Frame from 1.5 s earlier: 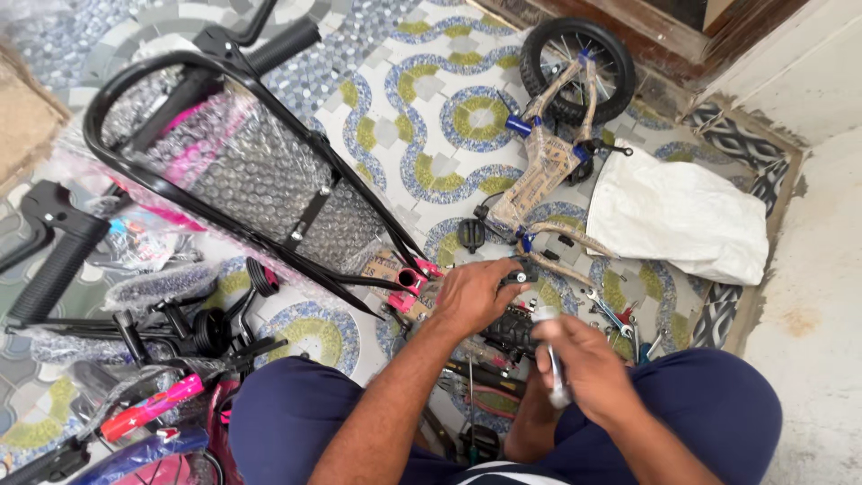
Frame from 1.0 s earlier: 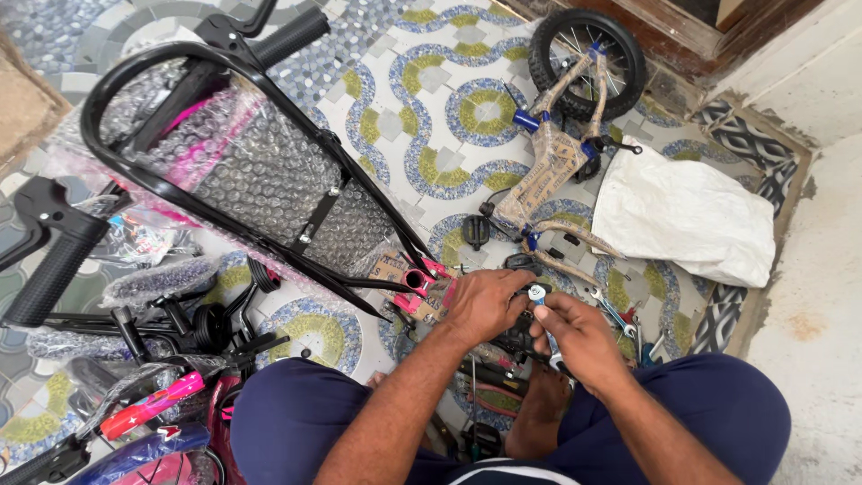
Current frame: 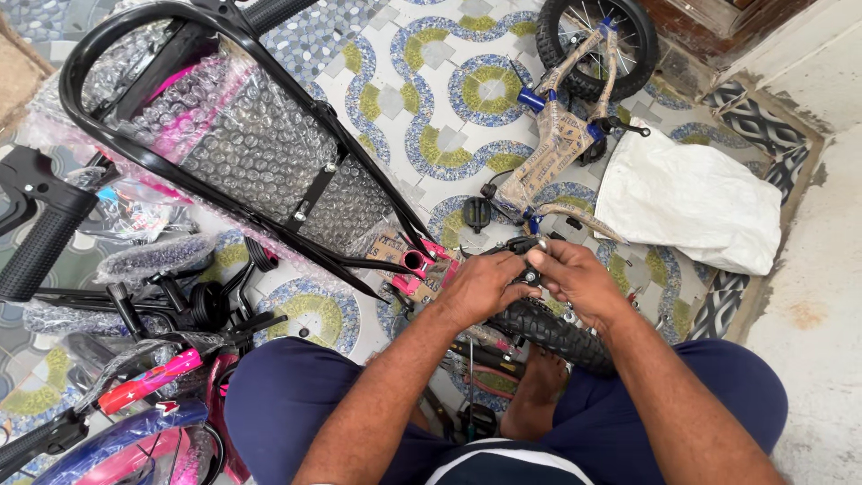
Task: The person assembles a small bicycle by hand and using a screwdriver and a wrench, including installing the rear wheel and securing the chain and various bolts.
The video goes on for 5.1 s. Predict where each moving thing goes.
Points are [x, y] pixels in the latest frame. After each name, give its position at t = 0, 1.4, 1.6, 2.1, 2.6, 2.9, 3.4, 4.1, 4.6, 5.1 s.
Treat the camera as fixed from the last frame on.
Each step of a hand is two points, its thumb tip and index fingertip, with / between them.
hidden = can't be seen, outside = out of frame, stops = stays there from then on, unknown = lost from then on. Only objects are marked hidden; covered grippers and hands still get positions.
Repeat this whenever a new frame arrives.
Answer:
silver ratchet wrench with blue grip: [552, 259] [571, 276] [570, 263] [556, 226] [536, 216] [555, 229] [558, 257] [540, 246] [537, 244] [555, 236]
black brake caliper with cable: [528, 272] [535, 272] [537, 270] [518, 253] [504, 228] [514, 244] [527, 245] [522, 245] [519, 258] [525, 252]
left hand: [537, 295]/[527, 269] [544, 289]/[546, 247] [544, 287]/[544, 246] [546, 314]/[535, 288] [511, 254]/[497, 207] [526, 262]/[507, 229] [534, 258]/[525, 238] [528, 259]/[526, 238] [537, 276]/[527, 251] [533, 274]/[525, 240]
right hand: [534, 253]/[529, 261] [552, 279]/[555, 279] [572, 282]/[571, 277] [544, 225]/[534, 242] [519, 223]/[529, 223] [533, 241]/[530, 230] [556, 268]/[554, 259] [541, 262]/[552, 259] [554, 243]/[549, 238] [544, 243]/[532, 242]

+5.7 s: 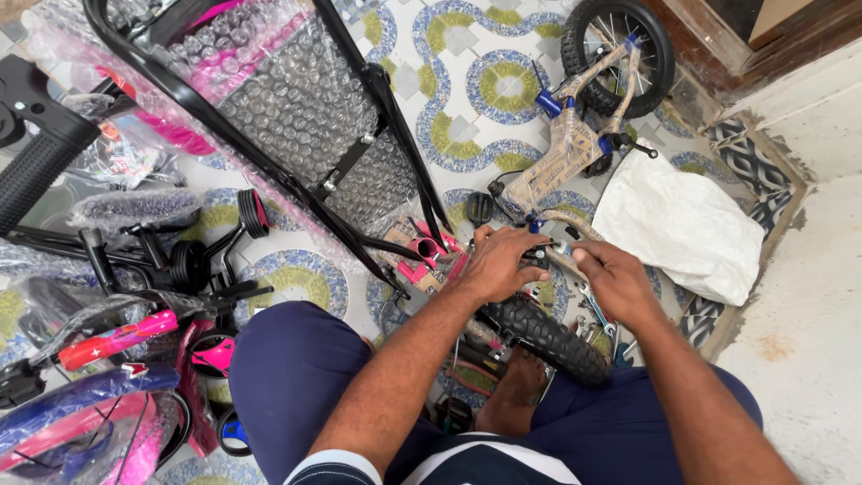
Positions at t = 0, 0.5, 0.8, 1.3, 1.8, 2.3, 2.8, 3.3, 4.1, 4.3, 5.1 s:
silver ratchet wrench with blue grip: [572, 257] [557, 256] [557, 272] [558, 257] [556, 258] [575, 261] hidden hidden hidden hidden hidden
black brake caliper with cable: [535, 256] [531, 258] [536, 259] [532, 262] [532, 262] [534, 258] [528, 228] [526, 264] [462, 272] [463, 280] [488, 253]
left hand: [542, 280]/[542, 242] [544, 280]/[543, 240] [542, 278]/[546, 242] [539, 283]/[546, 247] [545, 280]/[544, 242] [544, 279]/[542, 237] [544, 235]/[529, 202] [530, 213]/[513, 182] [465, 315]/[445, 294] [466, 312]/[450, 293] [347, 292]/[327, 279]
right hand: [575, 255]/[571, 254] [562, 256]/[568, 254] [549, 273]/[545, 280] [559, 256]/[564, 260] [561, 265]/[556, 250] [587, 278]/[579, 259] [484, 382]/[480, 370] [511, 291]/[521, 292] [539, 429]/[534, 385] outside [482, 228]/[478, 220]

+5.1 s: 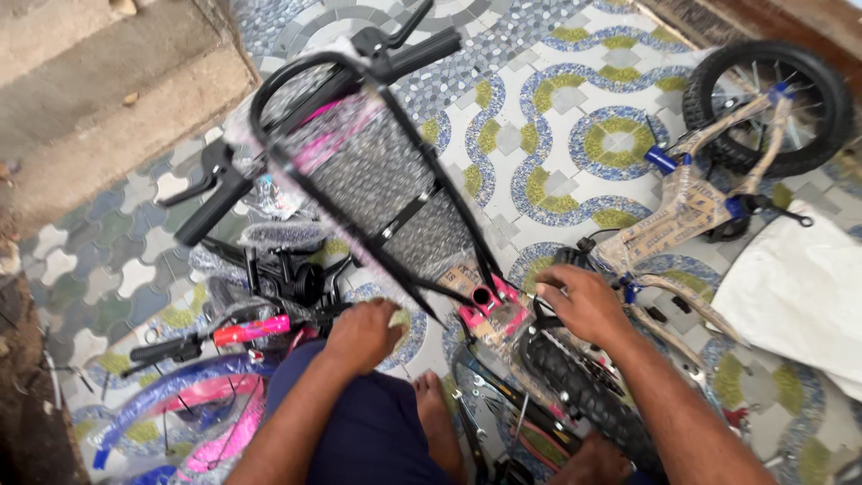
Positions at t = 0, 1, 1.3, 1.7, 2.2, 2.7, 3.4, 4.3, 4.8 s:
black brake caliper with cable: [539, 318] [539, 338] stops
pink bicycle with black rack and bubble wrap: [482, 296] [476, 310] [475, 316] [481, 313] [477, 315] [478, 312] [478, 310] [482, 313] [477, 294]
left hand: [402, 329]/[389, 314] [458, 274]/[465, 261] [454, 280]/[458, 267] [458, 281]/[443, 265] [452, 282]/[440, 276] [453, 282]/[441, 277] [449, 282]/[437, 277] [450, 271]/[438, 266] [451, 274]/[439, 267]
right hand: [542, 289]/[542, 279] [499, 306]/[493, 304] [498, 304]/[494, 305] [490, 303]/[482, 299] [490, 301]/[496, 299] [488, 299]/[485, 293] [489, 291]/[488, 290] [475, 301]/[476, 286] [511, 202]/[512, 218]

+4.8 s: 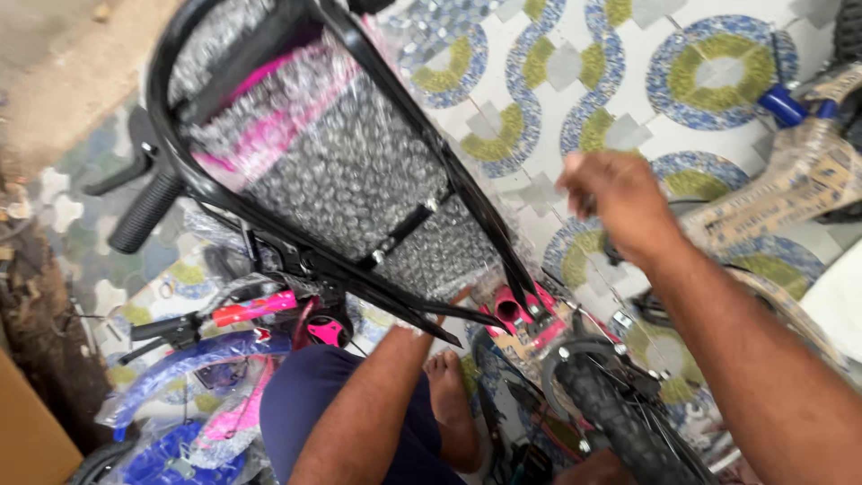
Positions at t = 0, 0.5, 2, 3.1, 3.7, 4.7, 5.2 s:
black brake caliper with cable: [574, 345] [577, 339] [608, 312] [597, 312] [606, 320] [602, 302] [640, 305]
pink bicycle with black rack and bubble wrap: [508, 310] [502, 307] [501, 308] [478, 326] [476, 339] [471, 331] [489, 281]
left hand: [476, 264]/[462, 252] [462, 239]/[449, 227] [447, 231]/[432, 218] [459, 250]/[442, 240] [461, 254]/[445, 246] [455, 262]/[452, 247] [477, 259]/[481, 248]
right hand: [564, 171]/[563, 190] [568, 315]/[568, 295] [574, 274]/[560, 270] [552, 288]/[545, 284] [548, 293]/[549, 282] [609, 315]/[601, 283] [646, 315]/[636, 280]

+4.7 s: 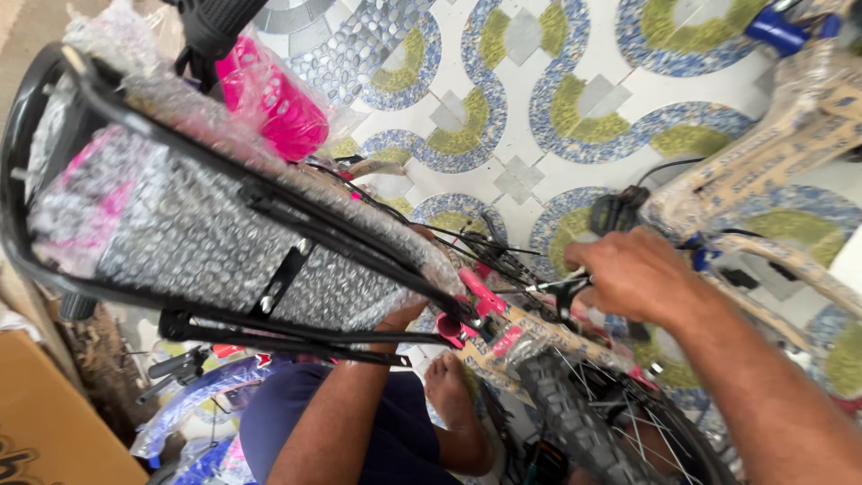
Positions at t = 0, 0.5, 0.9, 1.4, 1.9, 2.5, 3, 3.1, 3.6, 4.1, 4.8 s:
black brake caliper with cable: [571, 290] [600, 288] [581, 289] [569, 312] [544, 318] [524, 330] [525, 322] [533, 315] [536, 329] [537, 330] [550, 333]
pink bicycle with black rack and bubble wrap: [451, 325] [485, 266] [468, 270] [455, 279] [455, 279] [455, 279] [444, 284] [449, 276] [447, 287] [450, 289] [458, 298]
left hand: [432, 256]/[430, 240] [471, 244]/[477, 232] [435, 280]/[424, 261] [487, 386]/[484, 374] [470, 367]/[500, 350] [508, 366]/[512, 334] [504, 353]/[516, 310] [512, 341]/[520, 310] [517, 350]/[519, 325] [522, 356]/[527, 331] [534, 363]/[530, 329]
right hand: [585, 301]/[577, 266] [612, 303]/[601, 266] [601, 295]/[602, 261] [583, 315]/[575, 278] [568, 309]/[583, 303] [559, 340]/[568, 321] [695, 283]/[705, 275] [716, 297]/[738, 289] [755, 332]/[784, 320] outside [480, 374]/[475, 342]

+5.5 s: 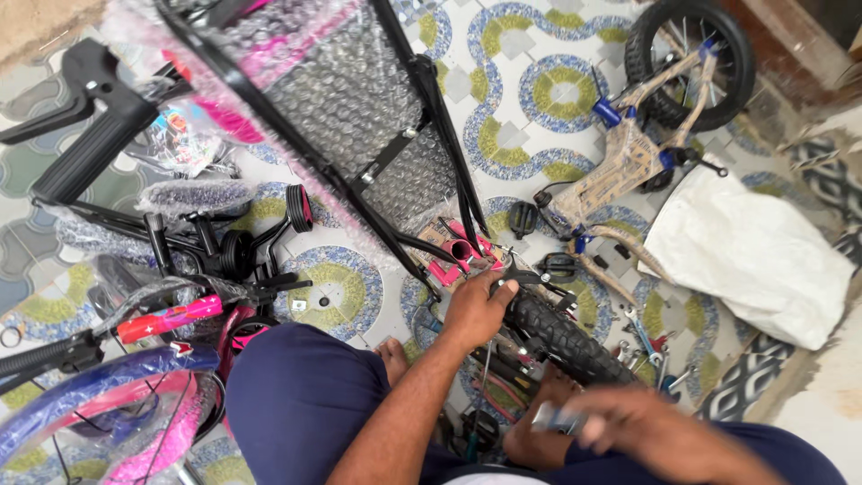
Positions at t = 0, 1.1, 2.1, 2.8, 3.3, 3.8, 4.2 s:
silver ratchet wrench with blue grip: [563, 422] hidden [546, 270] [534, 249] [593, 275] [625, 296] [607, 304]
black brake caliper with cable: [515, 276] [519, 277] [512, 274] [515, 272] [567, 317] [493, 271] [496, 266]
left hand: [517, 282]/[501, 271] [517, 284]/[506, 275] [517, 282]/[510, 276] [520, 280]/[510, 273] [570, 327]/[578, 319] [493, 292]/[484, 271] [493, 286]/[484, 263]
right hand: [598, 429]/[569, 409] [553, 271]/[556, 268] [548, 281]/[549, 271] [522, 260]/[531, 248] [593, 300]/[594, 295] [620, 303]/[609, 306] [600, 314]/[592, 305]

